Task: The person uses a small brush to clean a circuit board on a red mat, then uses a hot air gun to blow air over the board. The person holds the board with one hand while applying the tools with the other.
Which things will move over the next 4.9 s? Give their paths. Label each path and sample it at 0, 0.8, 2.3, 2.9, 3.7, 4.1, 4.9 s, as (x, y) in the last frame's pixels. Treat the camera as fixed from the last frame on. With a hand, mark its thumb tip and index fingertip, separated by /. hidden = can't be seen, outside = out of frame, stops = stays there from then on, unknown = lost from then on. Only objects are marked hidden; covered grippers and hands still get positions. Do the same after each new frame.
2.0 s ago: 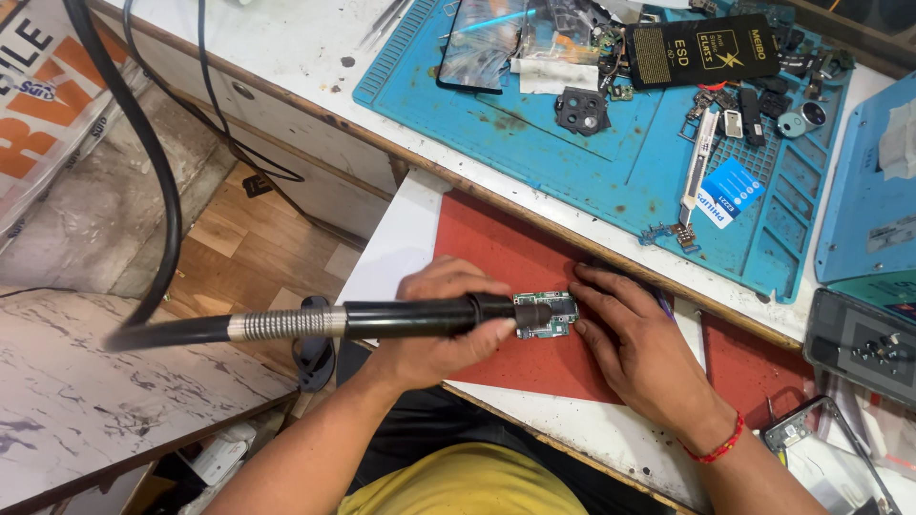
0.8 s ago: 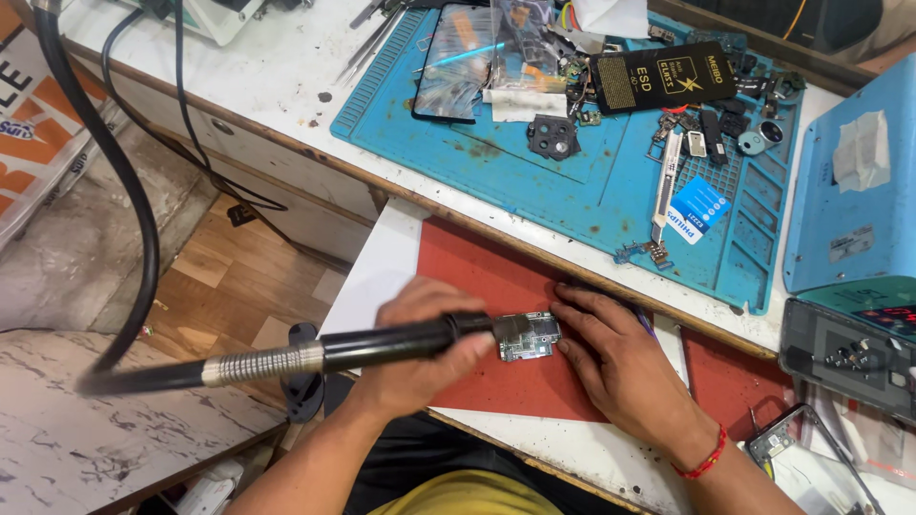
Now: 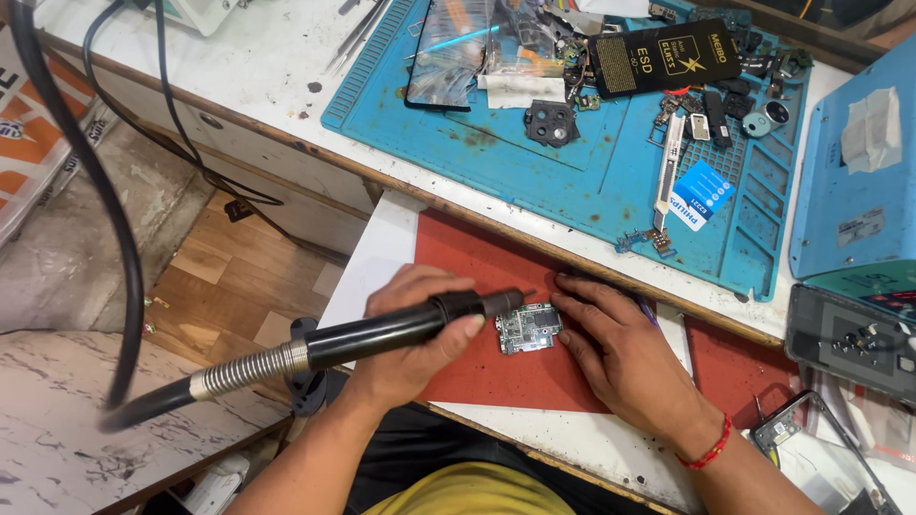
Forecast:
black hot air gun: (366, 336) (385, 349) (381, 359) (373, 334) (369, 342) stops
left hand: (487, 334)/(477, 300) (488, 349)/(480, 312) (491, 353)/(481, 312) (492, 333)/(482, 292) (485, 351)/(480, 309) (482, 347)/(476, 311) (476, 345)/(472, 318)
right hand: (563, 337)/(553, 296) (562, 339)/(553, 298) (560, 342)/(552, 297) (562, 340)/(558, 295) (538, 371)/(556, 311) (533, 384)/(554, 320) (547, 355)/(543, 308)

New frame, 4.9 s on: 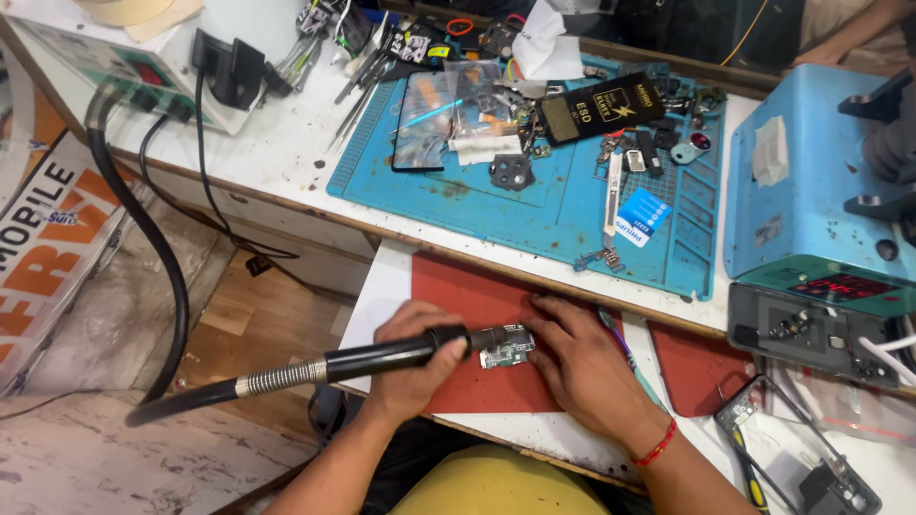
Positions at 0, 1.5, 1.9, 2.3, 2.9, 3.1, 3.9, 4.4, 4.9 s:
black hot air gun: (375, 359) (384, 357) (378, 358) (396, 362) (379, 356) (377, 358) (378, 365) (384, 364) (383, 371)
right hand: (533, 357)/(526, 316) (539, 344)/(530, 307) stops

